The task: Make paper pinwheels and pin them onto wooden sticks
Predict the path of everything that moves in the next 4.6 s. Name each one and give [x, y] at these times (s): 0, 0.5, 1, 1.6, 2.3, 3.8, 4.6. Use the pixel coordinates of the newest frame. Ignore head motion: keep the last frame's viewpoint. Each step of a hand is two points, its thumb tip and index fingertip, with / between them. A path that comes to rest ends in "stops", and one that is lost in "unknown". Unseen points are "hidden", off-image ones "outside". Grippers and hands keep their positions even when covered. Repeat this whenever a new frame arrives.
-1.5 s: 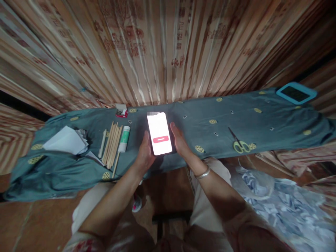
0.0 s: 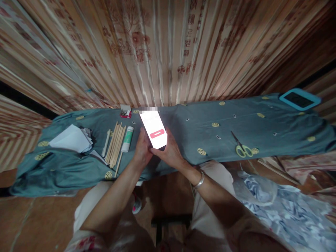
smartphone: [154, 130] [154, 130] [155, 130] [155, 129] [155, 129] [164, 137] [238, 128]
left hand: [142, 128]/[154, 124] [142, 127]/[155, 124] [143, 127]/[155, 124] [143, 126]/[155, 124] [144, 125]/[155, 123] [153, 130]/[166, 130] [170, 146]/[170, 144]
right hand: [150, 150]/[164, 127] [150, 150]/[164, 127] [151, 150]/[165, 127] [151, 150]/[164, 127] [151, 149]/[166, 127] [164, 154]/[179, 136] [233, 142]/[251, 133]

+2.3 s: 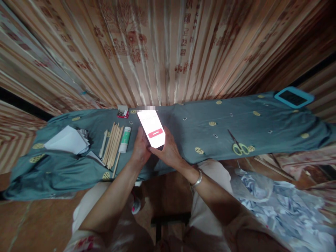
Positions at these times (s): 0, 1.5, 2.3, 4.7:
smartphone: [152, 129] [159, 139] [238, 127] [272, 125]
left hand: [141, 126]/[152, 123] [150, 130]/[163, 130] [167, 145]/[167, 144] [92, 188]/[98, 205]
right hand: [149, 149]/[163, 127] [161, 153]/[176, 135] [229, 140]/[247, 131] [149, 154]/[147, 140]

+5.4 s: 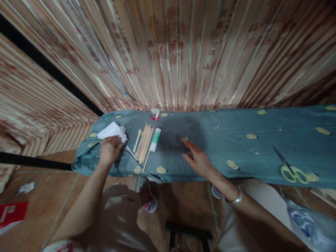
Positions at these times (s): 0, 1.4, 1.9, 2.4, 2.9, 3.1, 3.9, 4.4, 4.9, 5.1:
white paper square: [110, 130] [110, 130] [140, 130] [197, 155] [197, 151] [196, 154] [196, 160] [193, 159] [190, 159] [190, 159]
left hand: [123, 143]/[123, 141] [118, 136]/[118, 137] [138, 135]/[138, 134] [193, 169]/[196, 168] [184, 147]/[180, 147] [184, 147]/[180, 140] [192, 170]/[194, 168] [185, 166]/[188, 155] [190, 184]/[196, 171] [189, 184]/[196, 171]
right hand: [184, 154]/[181, 143] [184, 152]/[181, 142] [186, 150]/[184, 140] [212, 160]/[201, 149] [208, 152]/[204, 142] [203, 152]/[203, 143] [207, 167]/[200, 166] [199, 159]/[198, 162] [197, 157]/[197, 160] [196, 157]/[197, 160]

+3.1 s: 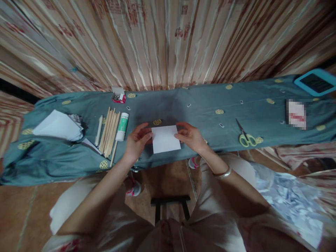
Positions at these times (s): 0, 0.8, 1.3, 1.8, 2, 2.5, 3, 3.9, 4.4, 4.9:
white paper square: [165, 139] [165, 144] [162, 144] [160, 144] [160, 144] [160, 144] [162, 143] [162, 140] [165, 134] [168, 148]
left hand: [153, 132]/[150, 125] [162, 155]/[166, 153] [156, 152]/[158, 141] [163, 168]/[168, 155] [163, 168]/[168, 155] [163, 168]/[167, 155] [159, 168]/[166, 154] [152, 163]/[156, 148] [162, 144]/[164, 143] [160, 158]/[163, 155]
right hand: [174, 135]/[174, 126] [179, 149]/[171, 149] [171, 143]/[170, 145] [169, 141]/[169, 143] [168, 141]/[170, 143] [168, 140]/[170, 143] [173, 141]/[173, 136] [171, 144]/[172, 144] [174, 147]/[168, 140] [177, 149]/[172, 149]

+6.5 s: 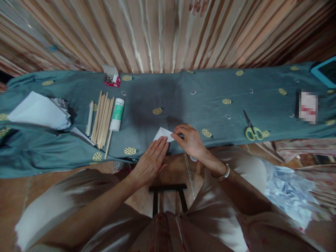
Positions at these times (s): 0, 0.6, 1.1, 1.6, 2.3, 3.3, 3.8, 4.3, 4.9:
white paper square: [163, 136] [165, 135] [165, 136] [164, 138] [158, 130] [148, 119] [145, 115] [144, 119] [140, 123]
left hand: [166, 161]/[170, 144] [165, 162]/[169, 143] [155, 162]/[160, 146] [147, 166]/[151, 151] [153, 132]/[155, 138] [144, 121]/[146, 123] [140, 116]/[143, 120] [140, 119]/[142, 126] [143, 117]/[139, 129]
right hand: [172, 134]/[175, 138] [170, 137]/[173, 137] [177, 136]/[177, 135] [181, 134]/[177, 134] [171, 133]/[166, 133] [172, 122]/[162, 120] [169, 115]/[164, 115] [157, 113]/[155, 111] [122, 114]/[114, 113]

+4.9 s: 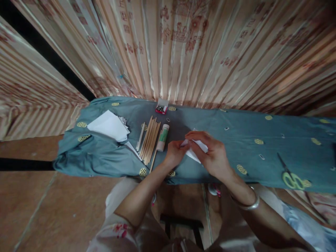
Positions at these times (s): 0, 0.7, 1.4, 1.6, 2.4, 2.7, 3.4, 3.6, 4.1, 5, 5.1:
white paper square: [195, 149] [180, 123] [157, 113] [158, 114] [200, 142] [201, 138] [197, 132] [195, 132] [200, 132] [191, 126] [191, 126]
green-handled scissors: [290, 176] [290, 176] [290, 176] [290, 176] [286, 169] [286, 170] [238, 136] [218, 140] [215, 137] [207, 156] [207, 155]
left hand: [192, 143]/[185, 152] [179, 126]/[176, 127] [156, 116]/[154, 121] [158, 117]/[155, 123] [198, 142]/[193, 146] [198, 140]/[192, 146] [196, 134]/[190, 137] [195, 133]/[190, 135] [199, 134]/[195, 135] [192, 128]/[186, 129] [191, 128]/[185, 129]
right hand: [191, 142]/[185, 140] [200, 147]/[196, 147] [161, 140]/[160, 137] [160, 139]/[159, 138] [289, 173]/[286, 169] [286, 176]/[288, 173] [238, 137]/[227, 136] [217, 141]/[209, 139] [206, 140]/[208, 139] [204, 161]/[196, 156] [203, 161]/[197, 156]

